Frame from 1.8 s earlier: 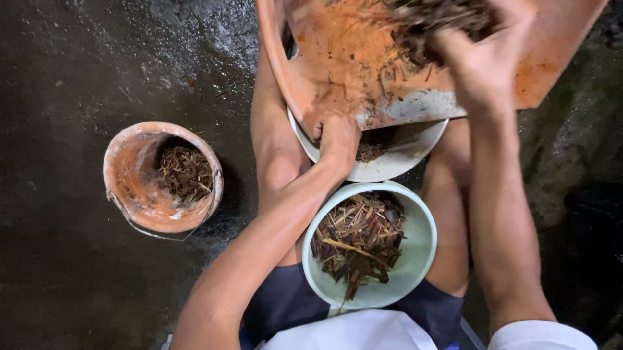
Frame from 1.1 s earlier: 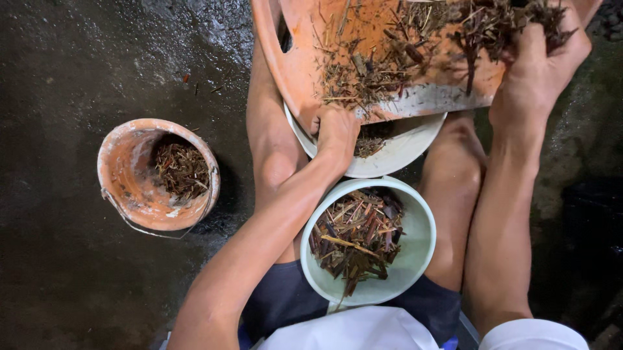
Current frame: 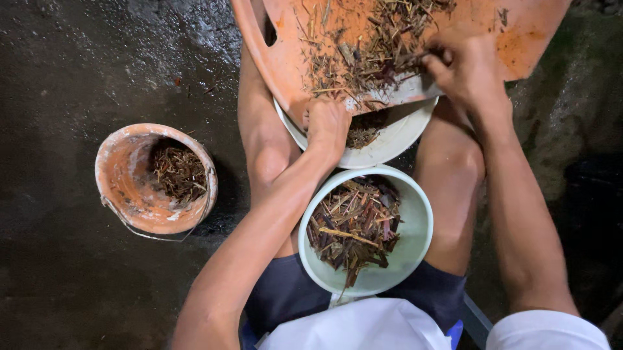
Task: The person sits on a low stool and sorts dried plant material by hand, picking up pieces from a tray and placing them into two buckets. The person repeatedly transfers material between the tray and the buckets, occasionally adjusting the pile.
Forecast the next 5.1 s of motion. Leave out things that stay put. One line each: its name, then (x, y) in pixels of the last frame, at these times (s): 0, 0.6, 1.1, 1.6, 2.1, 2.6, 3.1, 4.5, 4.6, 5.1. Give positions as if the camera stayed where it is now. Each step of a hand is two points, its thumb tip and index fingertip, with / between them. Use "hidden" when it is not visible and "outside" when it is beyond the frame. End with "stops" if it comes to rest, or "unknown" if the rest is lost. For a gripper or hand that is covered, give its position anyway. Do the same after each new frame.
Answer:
left hand: (325, 123)/(324, 122) (324, 124)/(323, 125) (328, 121)/(327, 123) (329, 118)/(327, 118) (327, 119)/(326, 119) (327, 119)/(330, 119) (330, 118)/(332, 119) stops
right hand: (429, 60)/(432, 47) (492, 44)/(495, 48) (445, 49)/(461, 42) (435, 97)/(441, 81) (420, 93)/(414, 88) (396, 135)/(404, 130) (380, 130)/(370, 118) (443, 56)/(444, 40) (445, 54)/(445, 38) (420, 178)/(406, 172)

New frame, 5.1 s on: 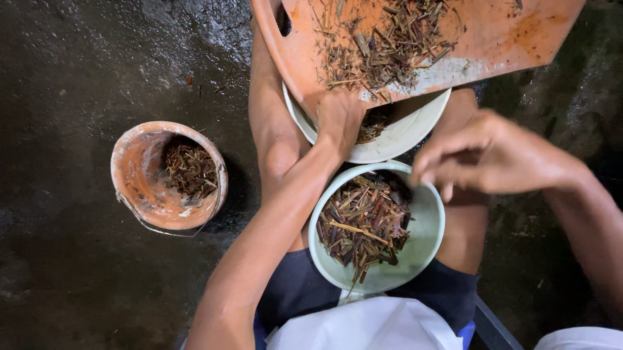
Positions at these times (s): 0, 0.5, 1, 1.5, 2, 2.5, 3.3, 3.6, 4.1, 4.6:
orange plastic tray: (407, 43) (410, 47) (408, 45) (413, 34) (421, 32) (415, 33) (408, 38) (408, 40) (409, 38) (405, 35)
pile of dried plant material: (391, 49) (391, 49) (391, 49) (388, 42) (393, 25) (380, 45) (386, 45) (377, 51) (392, 44) (388, 42)
right hand: (431, 175)/(416, 169) (419, 95)/(406, 87) (417, 148)/(411, 135) (404, 55)/(405, 45) (363, 53)/(367, 35) (424, 16)/outside outside (406, 12)/(413, 12) (436, 6)/outside (452, 75)/(420, 97)

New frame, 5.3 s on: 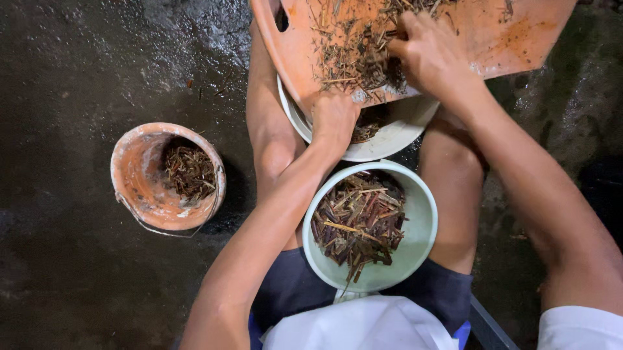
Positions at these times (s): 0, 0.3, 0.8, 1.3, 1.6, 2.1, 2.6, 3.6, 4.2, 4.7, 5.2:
orange plastic tray: (404, 45) (405, 45) (405, 50) (405, 49) (404, 49) (406, 47) (412, 48) (411, 47) (418, 45) stops
pile of dried plant material: (375, 53) (388, 48) (383, 52) (385, 51) (385, 51) (385, 51) (377, 57) (364, 55) (379, 51) (379, 51) (384, 34)
right hand: (410, 56)/(397, 48) (449, 11)/(448, 0) (416, 44)/(434, 35) outside/(502, 20) (496, 13)/(496, 36) (437, 57)/(435, 59) (407, 66)/(396, 55) (397, 44)/(386, 26) (435, 57)/(450, 49) (400, 223)/(386, 205) (362, 80)/(343, 69)

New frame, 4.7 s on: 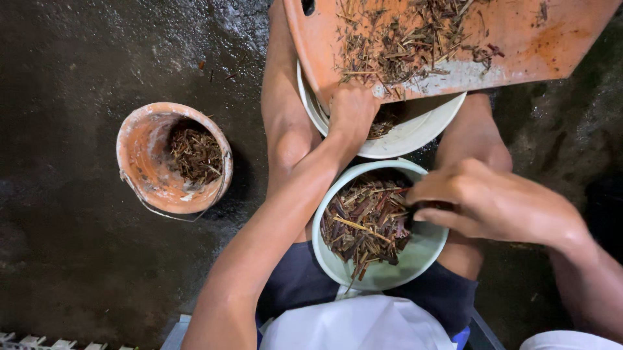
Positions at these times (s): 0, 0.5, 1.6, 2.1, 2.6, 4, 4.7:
pile of dried plant material: (404, 47) (411, 28) (387, 48) (407, 45) (407, 45) (407, 45) (383, 122)
left hand: (352, 107)/(352, 102) (352, 107)/(352, 106) (357, 110)/(355, 113) (355, 114)/(353, 111) (359, 115)/(352, 117) (354, 115)/(349, 113) (356, 116)/(350, 112)
right hand: (415, 224)/(402, 205) (383, 75)/(365, 62) (413, 57)/(413, 51) (414, 127)/(412, 121) (373, 70)/(370, 65) (450, 143)/(446, 114) (405, 116)/(373, 101)

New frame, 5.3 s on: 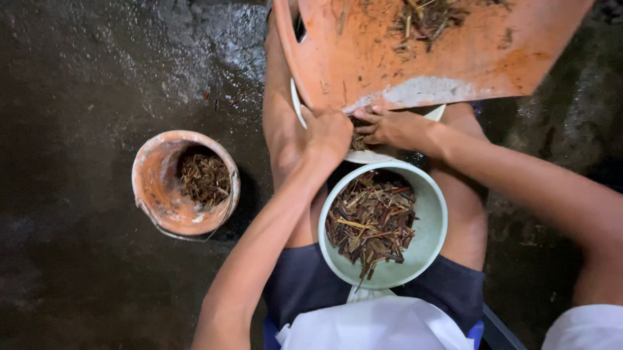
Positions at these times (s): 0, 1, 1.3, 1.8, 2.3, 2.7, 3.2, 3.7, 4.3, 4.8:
orange plastic tray: (424, 51) (419, 39) (417, 39) (418, 52) (423, 56) stops
clump of dried stalks and bark: (428, 17) (426, 6) (389, 25) (374, 60) (380, 60) (380, 60) (373, 61) (381, 59) (381, 59) (367, 58)
left hand: (339, 130)/(337, 128) (318, 86)/(292, 36) (317, 87)/(299, 64) (318, 83)/(303, 78) (316, 82)/(301, 71) (316, 84)/(302, 76) (317, 82)/(302, 77) (315, 82)/(301, 75) (316, 79)/(300, 67) (317, 79)/(306, 82)
right hand: (384, 142)/(358, 138) (408, 17)/outside (382, 54)/(374, 36) (397, 38)/(390, 30) (432, 29)/(427, 20) (474, 30)/(492, 14) (401, 64)/(405, 49) (487, 11)/(490, 10) (501, 7)/(498, 6) (382, 44)/(376, 30)

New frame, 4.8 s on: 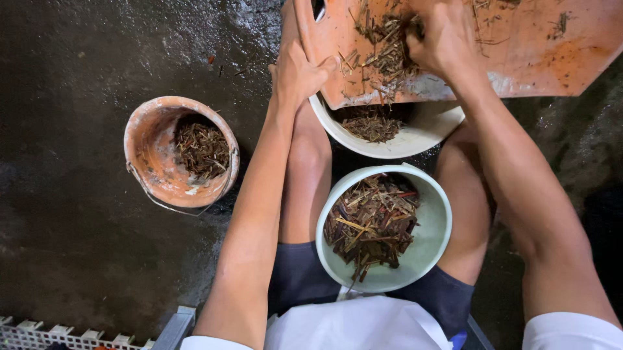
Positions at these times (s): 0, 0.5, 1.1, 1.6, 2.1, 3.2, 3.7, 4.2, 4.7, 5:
orange plastic tray: (456, 49) (457, 49) (455, 49) (456, 50) (454, 47) (462, 34) (451, 25) (460, 21) (461, 33) (460, 36)
clump of dried stalks and bark: (394, 44) (392, 45) (407, 50) (393, 46) (394, 45) hidden hidden hidden hidden hidden
clump of dried stalks and bark: hidden hidden hidden hidden hidden hidden outside outside (410, 10) (424, 26)
right hand: (413, 29)/(410, 12) (418, 38)/(408, 28) outside/(452, 8) (374, 42)/(388, 36) (411, 28)/(418, 41) (416, 92)/(409, 63) (349, 76)/(343, 28) unknown

